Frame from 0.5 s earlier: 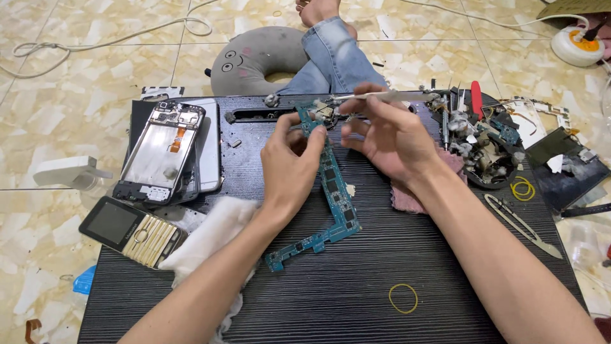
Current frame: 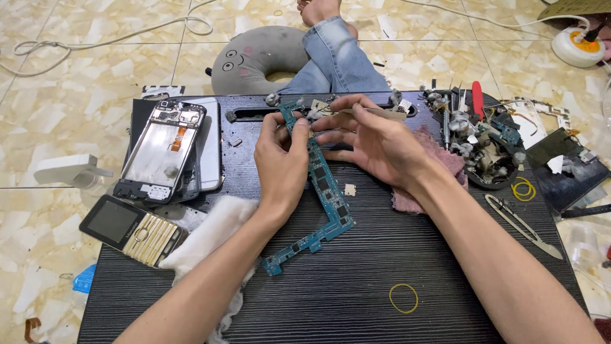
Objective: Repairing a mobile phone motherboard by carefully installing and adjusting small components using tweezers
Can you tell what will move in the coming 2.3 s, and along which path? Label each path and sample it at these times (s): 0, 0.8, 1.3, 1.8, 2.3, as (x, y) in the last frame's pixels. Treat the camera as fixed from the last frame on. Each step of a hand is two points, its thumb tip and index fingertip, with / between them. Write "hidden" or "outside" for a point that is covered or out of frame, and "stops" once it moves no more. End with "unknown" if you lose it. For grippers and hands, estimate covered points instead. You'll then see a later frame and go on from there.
blue L-shaped motherboard: (325, 187) (325, 189) (334, 188) (335, 187) (344, 182)
metal tweezers: (370, 113) (364, 113) (382, 105) (371, 117) (372, 123)
left hand: (301, 123)/(299, 118) (309, 122)/(309, 119) (331, 132)/(326, 122) (332, 136)/(328, 111) (334, 137)/(333, 110)
right hand: (356, 105)/(335, 105) (353, 105)/(330, 103) (390, 84)/(354, 85) (349, 121)/(349, 109) (337, 129)/(345, 116)

